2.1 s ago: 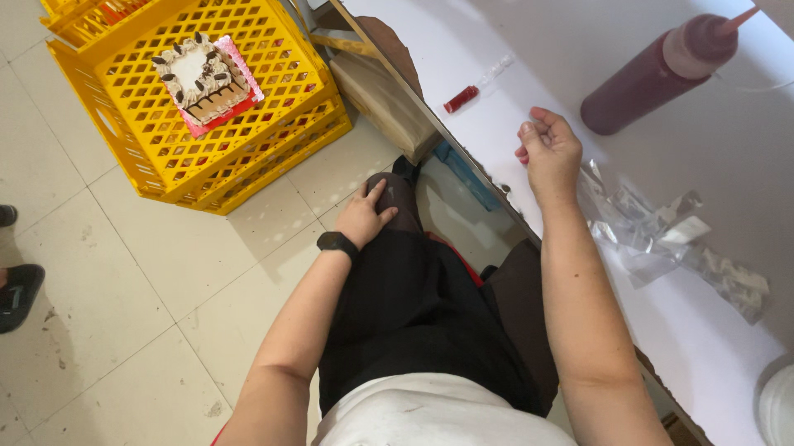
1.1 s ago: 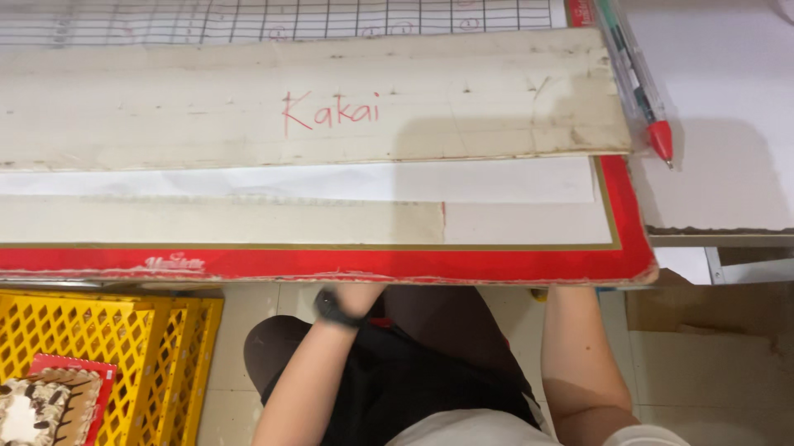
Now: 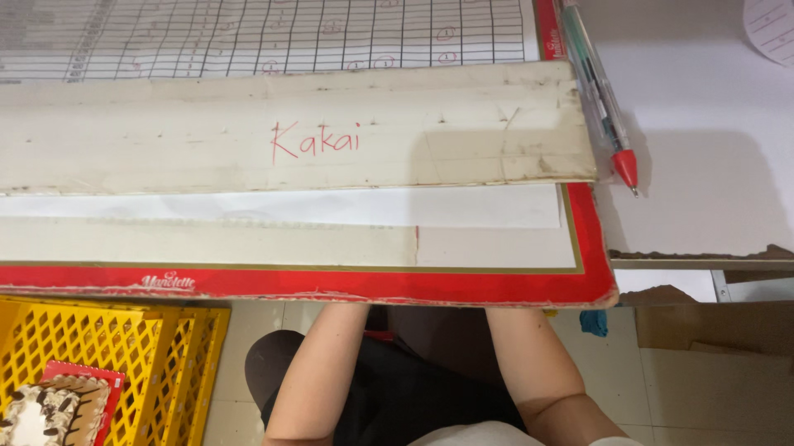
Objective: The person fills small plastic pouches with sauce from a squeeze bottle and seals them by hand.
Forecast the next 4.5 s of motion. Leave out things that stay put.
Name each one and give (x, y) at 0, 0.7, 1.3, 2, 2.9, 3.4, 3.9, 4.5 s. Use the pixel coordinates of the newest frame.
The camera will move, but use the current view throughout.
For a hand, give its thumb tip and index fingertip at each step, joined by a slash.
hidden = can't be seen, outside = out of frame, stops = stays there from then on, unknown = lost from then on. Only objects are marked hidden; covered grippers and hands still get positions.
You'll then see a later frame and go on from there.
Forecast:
small clear plastic pouch: hidden hidden (320, 273) (270, 299) (272, 283) (270, 280) (273, 275) (276, 276)
left hand: (379, 233)/(377, 223) (356, 236)/(353, 223) outside/(323, 441) (269, 306)/(262, 291) (275, 295)/(284, 279) (277, 294)/(286, 275) (290, 283)/(297, 267) (292, 290)/(300, 271)
right hand: (469, 204)/(471, 194) (439, 175)/(441, 161) (336, 230)/(335, 227) (272, 289)/(285, 280) (269, 275)/(268, 275) (271, 280)/(268, 277) (274, 274)/(272, 275) (274, 271)/(273, 272)

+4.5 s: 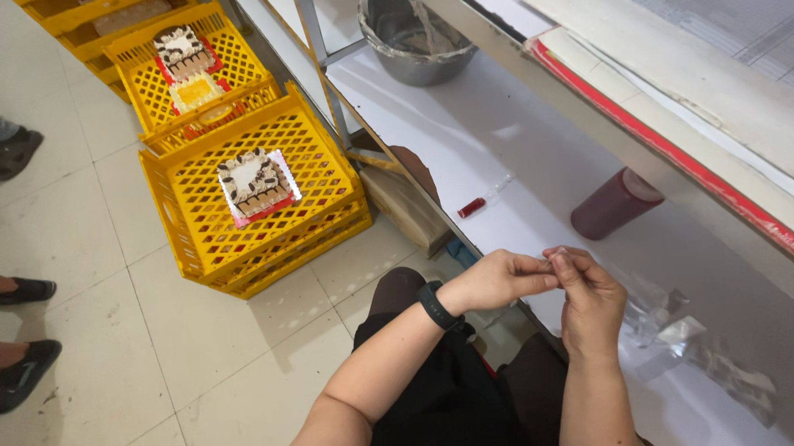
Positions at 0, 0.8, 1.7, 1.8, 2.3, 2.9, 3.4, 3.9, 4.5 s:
small clear plastic pouch: (550, 261) (555, 261) (564, 255) (569, 256) (571, 262) (557, 264) (524, 238) (397, 238) (401, 217)
left hand: (552, 282)/(557, 273) (563, 279)/(566, 275) (573, 277)/(575, 275) (577, 277)/(580, 272) (575, 282)/(577, 275) (552, 296)/(557, 286) (492, 283)/(498, 274) (371, 278)/(380, 275) (353, 246)/(356, 238)
right hand: (560, 259)/(555, 258) (560, 262)/(563, 260) (573, 259)/(574, 257) (578, 257)/(579, 256) (579, 255)/(582, 257) (570, 244)/(571, 244) (565, 201)/(569, 208) (428, 194)/(427, 193) (435, 168)/(434, 170)

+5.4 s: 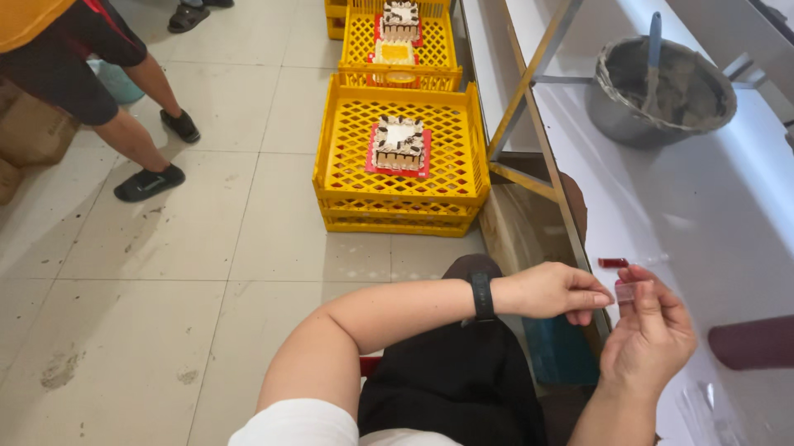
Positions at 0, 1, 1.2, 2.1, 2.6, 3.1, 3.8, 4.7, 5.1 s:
small clear plastic pouch: (623, 294) (608, 316) (605, 310) (615, 314) (614, 316) (615, 319) (617, 315) (638, 315) (542, 262)
left hand: (602, 301)/(606, 303) (601, 325)/(607, 322) (603, 323)/(601, 328) (609, 324)/(625, 308) (609, 334)/(615, 325) (609, 336)/(611, 333) (612, 329)/(617, 323) (569, 323)/(563, 324) (479, 267)/(477, 270)
right hand: (645, 285)/(644, 284) (625, 312)/(622, 310) (622, 308)/(617, 309) (629, 313)/(624, 312) (627, 315)/(624, 314) (632, 315)/(628, 316) (630, 314)/(627, 315) (738, 322)/(725, 314) (634, 256)/(628, 262)

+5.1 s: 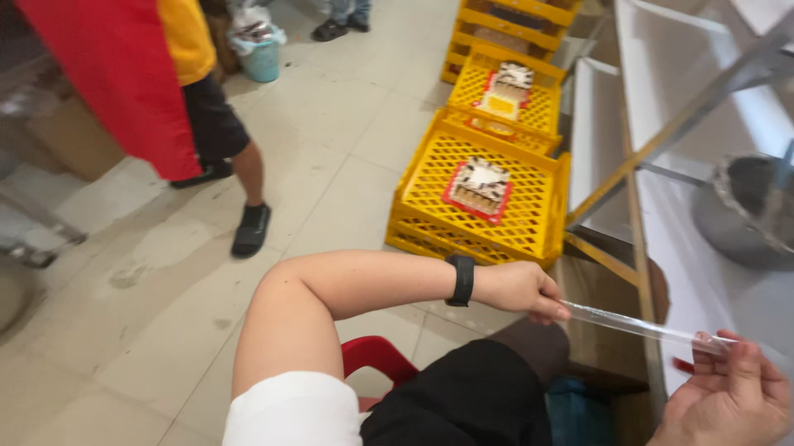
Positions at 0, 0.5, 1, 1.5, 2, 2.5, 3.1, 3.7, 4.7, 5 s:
small clear plastic pouch: (639, 327) (598, 280) (548, 290) (581, 295) (685, 339) (655, 396) (659, 393) (675, 426) (641, 439) outside
left hand: (567, 315)/(560, 319) (498, 260)/(503, 269) (522, 286)/(534, 252) (575, 310)/(571, 310) (670, 346)/(670, 342) (702, 391)/(704, 401) (682, 389)/(690, 388) (688, 432)/(693, 424) outside/(666, 432) outside/(662, 418)
right hand: (753, 347)/(744, 352) (704, 288)/(703, 289) (563, 285)/(563, 287) (594, 288)/(598, 290) (709, 337)/(714, 342) outside/(772, 406) outside outside outside (761, 442)/outside

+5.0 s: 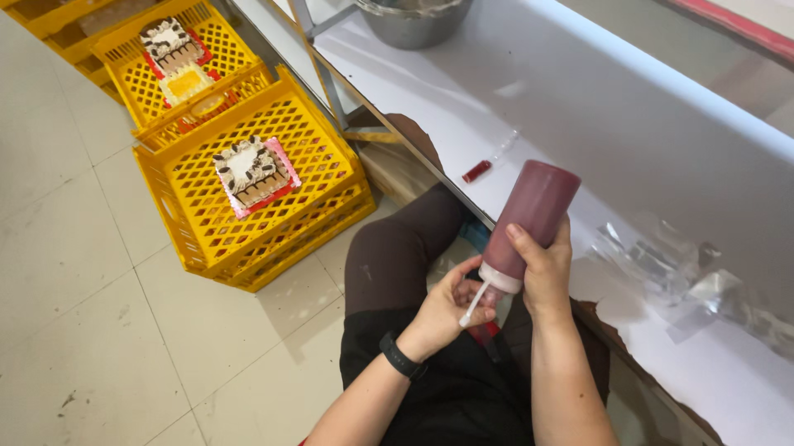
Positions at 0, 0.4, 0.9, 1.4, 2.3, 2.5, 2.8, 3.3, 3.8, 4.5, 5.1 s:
squeeze bottle of red sauce: (528, 227) (524, 227) (523, 225) (508, 233) (494, 183) (500, 187) (500, 187) (522, 188) (530, 184) (539, 178) (553, 175)
small clear plastic pouch: (486, 322) (485, 320) (460, 354) (482, 312) (445, 294) (448, 287) (458, 281) (476, 279) (479, 276) (486, 278) (487, 278)
left hand: (493, 309)/(479, 257) (492, 305)/(473, 257) (488, 308)/(474, 265) (503, 275)/(488, 240) (453, 273)/(443, 237) (456, 270)/(437, 234) (463, 267)/(456, 233) (481, 263)/(476, 226) (483, 259)/(476, 214) (486, 258)/(481, 213) (487, 258)/(484, 211)
right hand: (514, 229)/(539, 201) (515, 226)/(530, 203) (515, 228)/(531, 204) (485, 188)/(485, 165) (479, 188)/(500, 155) (480, 195)/(507, 157) (478, 200)/(515, 153) (495, 192)/(525, 160) (503, 183)/(534, 152) (512, 177)/(537, 149) (538, 164)/(548, 145)

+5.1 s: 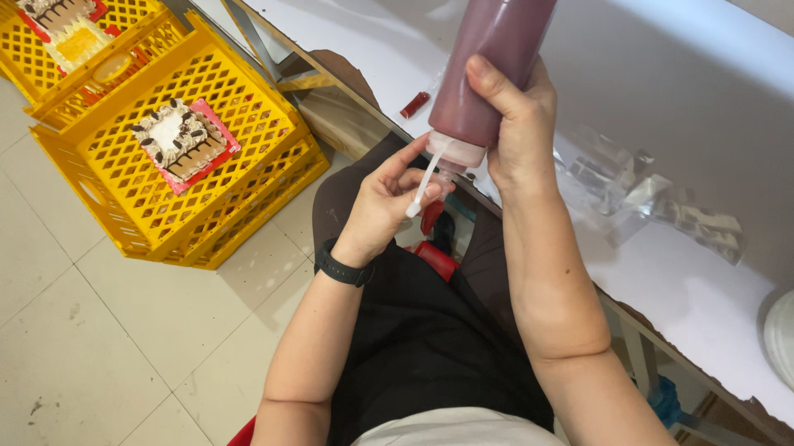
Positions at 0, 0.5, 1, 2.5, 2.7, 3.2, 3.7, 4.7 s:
squeeze bottle of red sauce: (489, 72) (517, 93) (542, 95) (533, 82) stops
small clear plastic pouch: (433, 211) (404, 178) (419, 103) (401, 99) stops
small clear plastic pouch: hidden hidden hidden (440, 164) (400, 175) (401, 236) (411, 240) (432, 197)
left hand: (436, 188)/(428, 135) (399, 165)/(399, 124) (430, 85)/(421, 54) (377, 149)/(384, 141) (315, 175)/(325, 165) (372, 240)/(351, 199) (407, 242)/(399, 244) (425, 218)/(433, 198)
right hand: (476, 64)/(489, 41) (557, 69)/(517, 66) (577, 88)/(551, 70) (494, 175)/(491, 164) (481, 183)/(479, 179) (416, 230)/(406, 206) (411, 234)/(421, 230) (443, 183)/(442, 184)

